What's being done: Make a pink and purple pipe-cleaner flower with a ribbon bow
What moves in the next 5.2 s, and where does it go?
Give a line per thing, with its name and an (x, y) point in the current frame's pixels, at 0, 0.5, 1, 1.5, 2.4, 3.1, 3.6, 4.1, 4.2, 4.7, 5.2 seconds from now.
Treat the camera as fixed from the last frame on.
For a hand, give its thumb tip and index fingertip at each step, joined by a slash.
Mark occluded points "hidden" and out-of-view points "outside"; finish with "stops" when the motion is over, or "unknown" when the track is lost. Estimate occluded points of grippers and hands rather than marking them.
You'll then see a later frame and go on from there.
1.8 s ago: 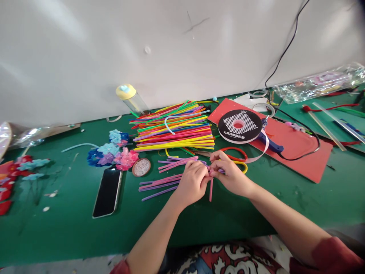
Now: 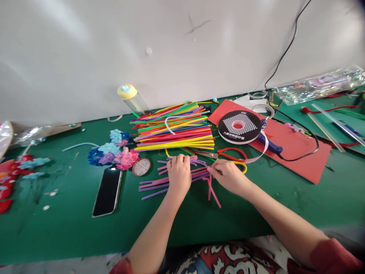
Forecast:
purple pipe cleaner: hidden hidden hidden (204, 165) (207, 162) (198, 186) (204, 183) (207, 173) (207, 173) (210, 168) (209, 168)
left hand: (186, 164)/(189, 161) (186, 163)/(190, 161) (188, 164)/(193, 163) (197, 165)/(202, 161) (202, 166)/(206, 163) (212, 168)/(210, 171) (214, 177)/(213, 174) (212, 174)/(212, 168) (212, 173)/(209, 168) (210, 168)/(209, 168) (208, 169)/(209, 170)
right hand: (209, 168)/(213, 179) (208, 169)/(210, 176) (208, 169)/(208, 174) (210, 166)/(204, 162) (215, 160)/(212, 162) (215, 165)/(210, 165) (215, 165)/(211, 169) (216, 169)/(216, 169) (213, 171)/(215, 170) (211, 168)/(215, 166) (215, 166)/(212, 167)

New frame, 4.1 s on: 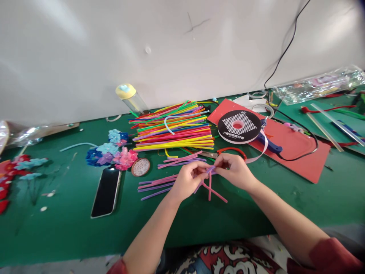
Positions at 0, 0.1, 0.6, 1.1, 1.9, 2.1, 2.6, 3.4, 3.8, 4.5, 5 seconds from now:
right hand: (216, 169)/(216, 170) (213, 171)/(215, 170) (211, 168)/(215, 166) (214, 166)/(211, 167) (214, 167)/(216, 170) (216, 167)/(216, 171) (215, 163)/(212, 165) (217, 164)/(216, 170) (216, 165)/(216, 171) (213, 166)/(210, 168) (213, 167)/(209, 166)

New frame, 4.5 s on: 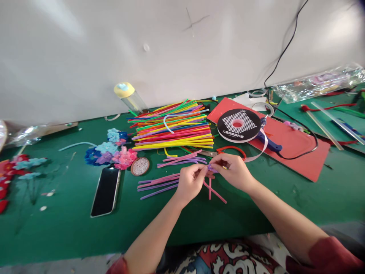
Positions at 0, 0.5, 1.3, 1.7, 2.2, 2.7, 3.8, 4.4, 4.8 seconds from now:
purple pipe cleaner: (209, 168) (207, 168) (208, 170) (201, 180) (209, 168) (208, 170) (209, 168) (205, 175) (199, 187)
left hand: (209, 168)/(213, 172) (207, 167)/(210, 173) (209, 170)/(212, 178) (208, 167)/(209, 175) (206, 171)/(210, 168) (211, 169)/(209, 175) (206, 172)/(211, 170) (209, 169)/(208, 176) (213, 175)/(207, 180)
right hand: (213, 165)/(210, 167) (212, 166)/(209, 165) (214, 166)/(211, 170) (211, 168)/(209, 168) (210, 166)/(210, 167) (213, 166)/(210, 171) (210, 166)/(211, 169) (214, 166)/(210, 172) (215, 173)/(209, 180)

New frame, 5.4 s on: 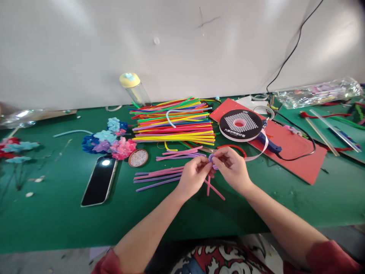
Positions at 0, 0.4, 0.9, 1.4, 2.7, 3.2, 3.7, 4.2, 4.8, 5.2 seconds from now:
purple pipe cleaner: (210, 161) (207, 172) (207, 166) (207, 167) (209, 163) (210, 163) (212, 164) (211, 164) (212, 162) (226, 176)
left hand: (214, 163)/(212, 166) (212, 162)/(211, 162) (210, 162)/(208, 165) (209, 161)/(207, 166) (213, 160)/(211, 162) (213, 163)/(210, 167) (209, 167)/(210, 172) (208, 164)/(209, 169) (206, 163)/(209, 166) (190, 158)/(196, 157)
right hand: (213, 159)/(215, 158) (213, 160)/(213, 160) (211, 163)/(211, 162) (211, 163)/(210, 164) (213, 158)/(212, 159) (212, 160)/(211, 161) (211, 164)/(213, 166) (210, 161)/(213, 165) (219, 151)/(219, 157) (213, 161)/(220, 169)

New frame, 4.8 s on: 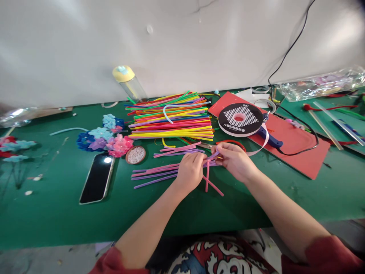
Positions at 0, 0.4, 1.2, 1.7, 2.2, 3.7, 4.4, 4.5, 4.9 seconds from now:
purple pipe cleaner: (210, 158) (224, 172) (212, 180) stops
purple pipe cleaner: hidden hidden hidden (203, 156) (204, 154) (205, 167) (209, 155) stops
left hand: (204, 159)/(208, 162) (187, 154)/(194, 153) (188, 152)/(192, 153) (199, 156)/(204, 156) (196, 156)/(204, 155) (211, 166)/(216, 156) (205, 158)/(213, 152) (204, 157)/(210, 154) (207, 160)/(209, 159)
right hand: (217, 147)/(218, 153) (212, 157)/(219, 165) (210, 152)/(214, 162) (209, 156)/(206, 159) (214, 153)/(205, 155) (218, 150)/(212, 150) (206, 164)/(214, 161) (206, 162)/(213, 160) (207, 163)/(212, 157)

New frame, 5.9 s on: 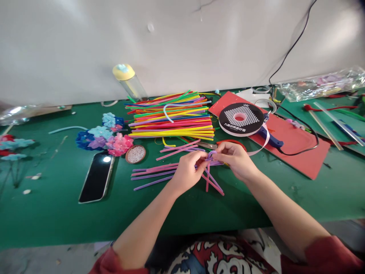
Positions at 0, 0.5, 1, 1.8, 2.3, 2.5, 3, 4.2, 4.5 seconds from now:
purple pipe cleaner: (210, 157) (210, 157) (209, 161) (209, 156) (208, 159) (200, 172) (207, 157) (207, 159) (199, 172)
left hand: (209, 161)/(209, 161) (209, 161)/(210, 166) (209, 160)/(208, 171) (204, 162)/(208, 157) (205, 159)/(208, 167) (211, 158)/(209, 169) (203, 156)/(205, 163) (207, 157)/(206, 168) (211, 160)/(207, 170)
right hand: (211, 156)/(217, 154) (210, 157)/(216, 155) (212, 157)/(210, 158) (209, 157)/(210, 159) (214, 156)/(211, 160) (214, 156)/(210, 164) (208, 158)/(206, 154) (214, 155)/(211, 161) (212, 160)/(205, 166)

